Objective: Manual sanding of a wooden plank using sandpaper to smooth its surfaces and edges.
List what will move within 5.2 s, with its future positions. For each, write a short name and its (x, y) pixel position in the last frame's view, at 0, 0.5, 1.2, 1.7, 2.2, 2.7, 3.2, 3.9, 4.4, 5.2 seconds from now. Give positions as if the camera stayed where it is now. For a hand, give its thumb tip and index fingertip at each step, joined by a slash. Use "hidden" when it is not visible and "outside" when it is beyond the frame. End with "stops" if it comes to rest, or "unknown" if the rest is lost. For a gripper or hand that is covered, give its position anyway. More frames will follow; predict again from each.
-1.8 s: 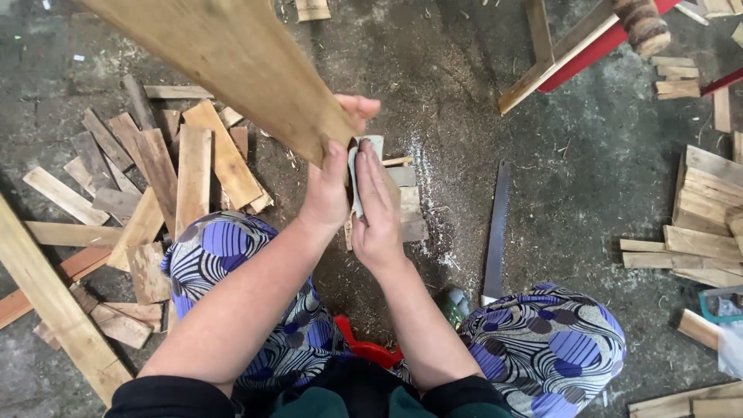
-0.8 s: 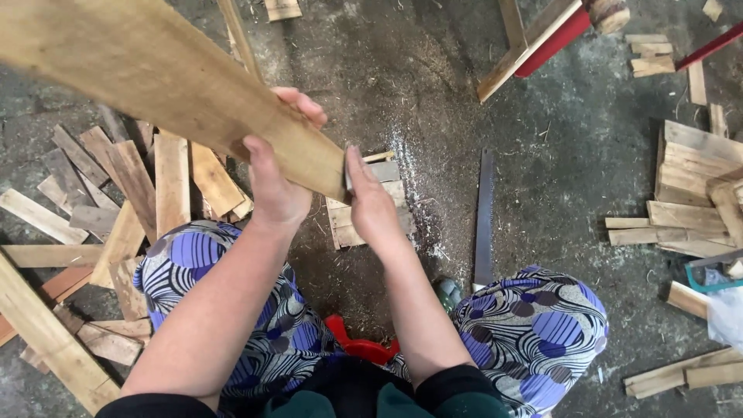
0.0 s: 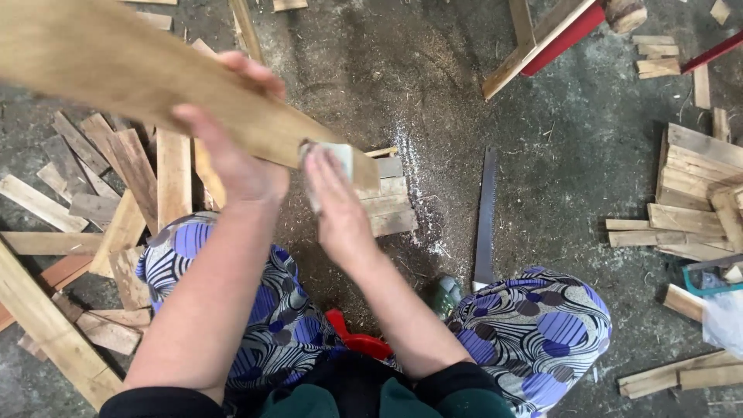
golden-brown wooden plank: (168, 79) (166, 86) (231, 84) (188, 88) (200, 91) (219, 79) (217, 99) (467, 50) (459, 56) (511, 28)
sandpaper sheet: (330, 165) (343, 167) (365, 173) (358, 187) (346, 176) (333, 166) (372, 204) hidden hidden hidden
left hand: (190, 113)/(234, 65) (199, 110)/(233, 71) (294, 124)/(290, 81) (251, 106)/(251, 80) (277, 112)/(252, 78) (284, 103)/(271, 61) (239, 82)/(220, 61) (446, 211)/(459, 190) (569, 221)/(582, 178) (429, 159)/(361, 61)
right hand: (324, 186)/(308, 153) (353, 157)/(336, 142) (370, 185)/(360, 149) (365, 193)/(358, 169) (353, 187)/(337, 155) (343, 176)/(329, 144) (384, 221)/(372, 194) (412, 161)/(422, 137) (414, 167)/(423, 151) (424, 169)/(425, 156)

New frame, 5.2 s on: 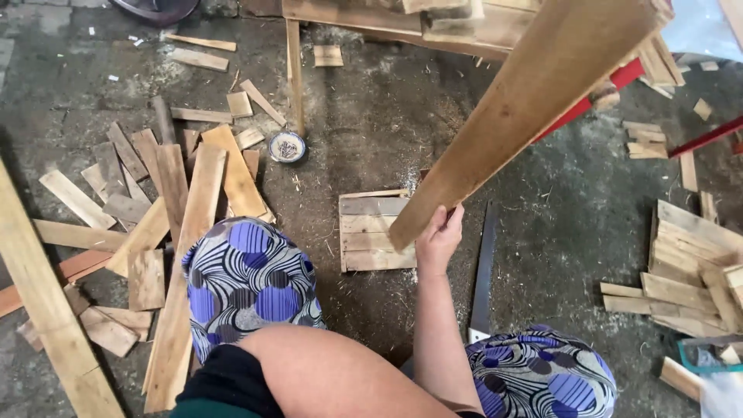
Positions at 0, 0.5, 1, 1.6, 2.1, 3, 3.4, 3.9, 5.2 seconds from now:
golden-brown wooden plank: (528, 99) (434, 111) (375, 121) (295, 112) (285, 115) (314, 120) (372, 118) (436, 196) (275, 122)
sandpaper sheet: hidden hidden (422, 235) (397, 167) (367, 162) (395, 217) (408, 185) (432, 166) (438, 223)
left hand: (479, 196)/(443, 120) (429, 150)/(373, 63) (396, 148)/(407, 121) (350, 143)/(342, 110) (339, 144)/(311, 107) (378, 161)/(371, 130) (417, 191)/(395, 185) (455, 256)/(454, 201) (251, 91)/(269, 66)
right hand: (442, 210)/(444, 199) (407, 215)/(409, 204) (422, 246)/(425, 236) (373, 202)/(370, 179) (347, 209)/(346, 174) (389, 218)/(390, 205) (402, 205)/(397, 197) (459, 214)/(442, 219) (461, 222)/(442, 203)

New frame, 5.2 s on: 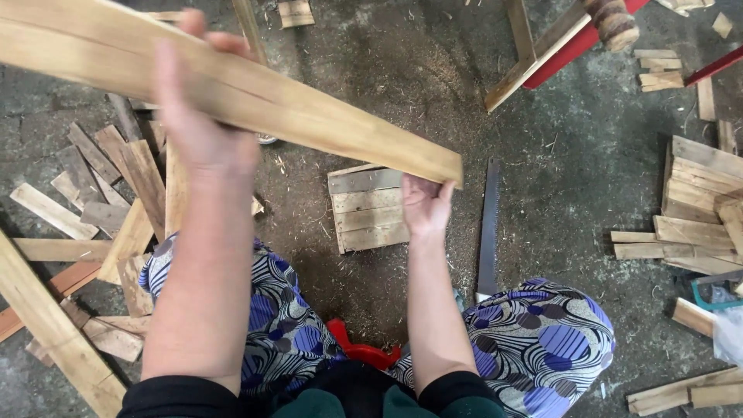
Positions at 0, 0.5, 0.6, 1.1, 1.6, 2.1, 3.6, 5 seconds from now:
golden-brown wooden plank: (226, 87) (238, 92) (256, 82) (267, 79) (178, 70) (165, 82) (376, 69) (246, 38)
sandpaper sheet: (427, 186) (399, 173) (376, 153) (381, 196) (388, 204) (380, 221) stops
left hand: (168, 49)/(192, 16) (255, 74)/(243, 40) (301, 94)/(281, 56) (330, 101)/(307, 87) (94, 33)/(156, 5) (18, 42)/outside (386, 207)/(374, 207) (229, 67)/(270, 35)
right hand: (456, 181)/(435, 162) (406, 172)/(408, 175) (375, 168)/(393, 159) (379, 201)/(381, 203) (377, 202)/(377, 187) (438, 196)/(450, 177) (409, 170)/(404, 172) (321, 223)/(346, 146)

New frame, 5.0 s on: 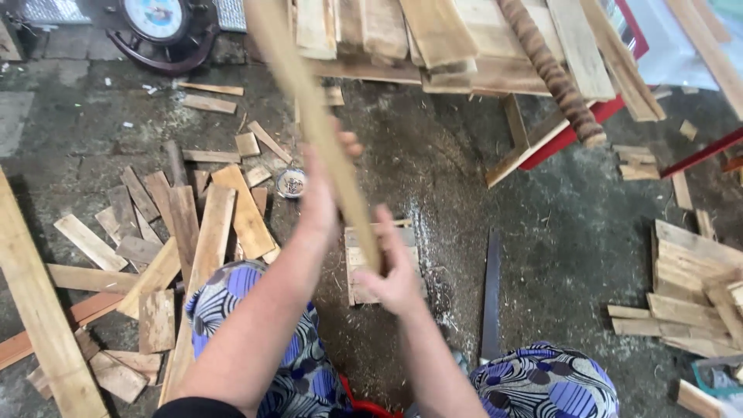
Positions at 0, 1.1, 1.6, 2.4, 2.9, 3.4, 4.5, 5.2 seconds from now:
golden-brown wooden plank: (316, 122) outside outside outside hidden hidden hidden hidden
sandpaper sheet: (399, 277) (399, 277) (399, 277) (399, 277) (399, 277) (390, 270) (392, 197) (413, 249)
pale grey wooden plank: (578, 46) (578, 46) (578, 46) (621, 36) (268, 146) (263, 141) (285, 144) (273, 144)
left hand: (305, 142)/(332, 120) (405, 247)/(400, 211) (399, 258)/(394, 223) (406, 261)/(409, 230) (154, 97)/(207, 57) (250, 113)/(261, 92) (282, 121)/(314, 110) (262, 120)/(307, 109)
right hand: (353, 273)/(381, 208) (491, 50)/(493, 45) (566, 101)/(615, 73) (624, 118)/(637, 80) (457, 257)/(454, 223) (414, 289)/(378, 263) (394, 215)/(392, 210) (407, 259)/(418, 249)

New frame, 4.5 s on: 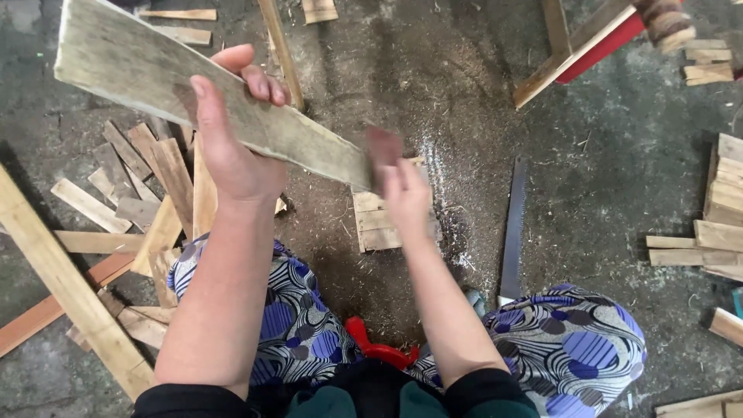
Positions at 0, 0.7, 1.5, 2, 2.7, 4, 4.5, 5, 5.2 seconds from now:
sandpaper sheet: (383, 154) (418, 204) (373, 245) (373, 245) (373, 245) (325, 170) (382, 178) (405, 206) (378, 172)
pale grey wooden plank: (226, 107) (209, 110) (248, 102) (253, 100) (249, 103) (219, 99) (241, 101) stops
left hand: (198, 82)/(246, 58) (163, 86)/(233, 59) (274, 104)/(284, 43) (293, 125)/(310, 59) (293, 128)/(313, 61) (244, 87)/(253, 57) (258, 83)/(267, 47) (261, 78)/(264, 53) (266, 91)/(281, 47)
right hand: (391, 171)/(388, 165) (414, 211)/(426, 198) (379, 163)/(382, 145) (365, 151)/(364, 149) (404, 148)/(405, 148) (343, 208)/(325, 165) (384, 193)/(377, 174) (402, 229)/(407, 203) (383, 189)/(372, 159)

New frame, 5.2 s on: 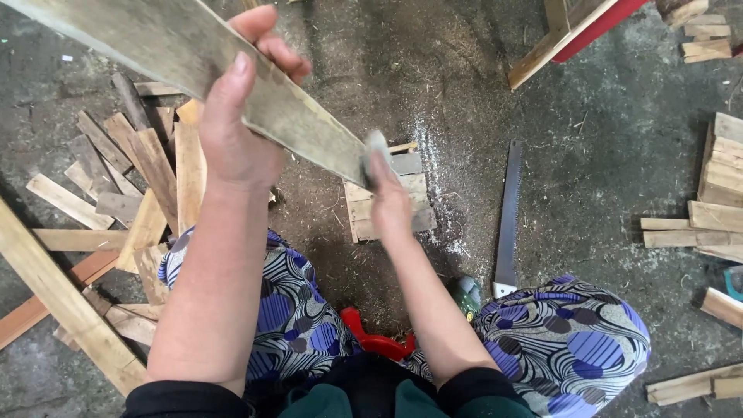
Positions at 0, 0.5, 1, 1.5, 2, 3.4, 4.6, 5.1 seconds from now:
sandpaper sheet: (376, 157) (407, 192) (371, 158) (369, 157) (350, 154) (345, 150) (380, 175) (409, 188)
pale grey wooden plank: (232, 79) (230, 87) (229, 72) (235, 82) (234, 78) (230, 76) (214, 71) (248, 66)
left hand: (252, 67)/(267, 17) (280, 116)/(311, 37) (229, 44)/outside (237, 49)/(237, 21) (269, 63)/(260, 23) (265, 73)/(260, 27) (222, 42)/(222, 9) (215, 43)/(237, 32)
right hand: (381, 175)/(369, 143) (420, 206)/(413, 183) (378, 190)/(363, 157) (382, 174)/(383, 149) (361, 178)/(350, 145) (340, 170)/(323, 139) (382, 183)/(380, 167) (422, 194)/(417, 191)

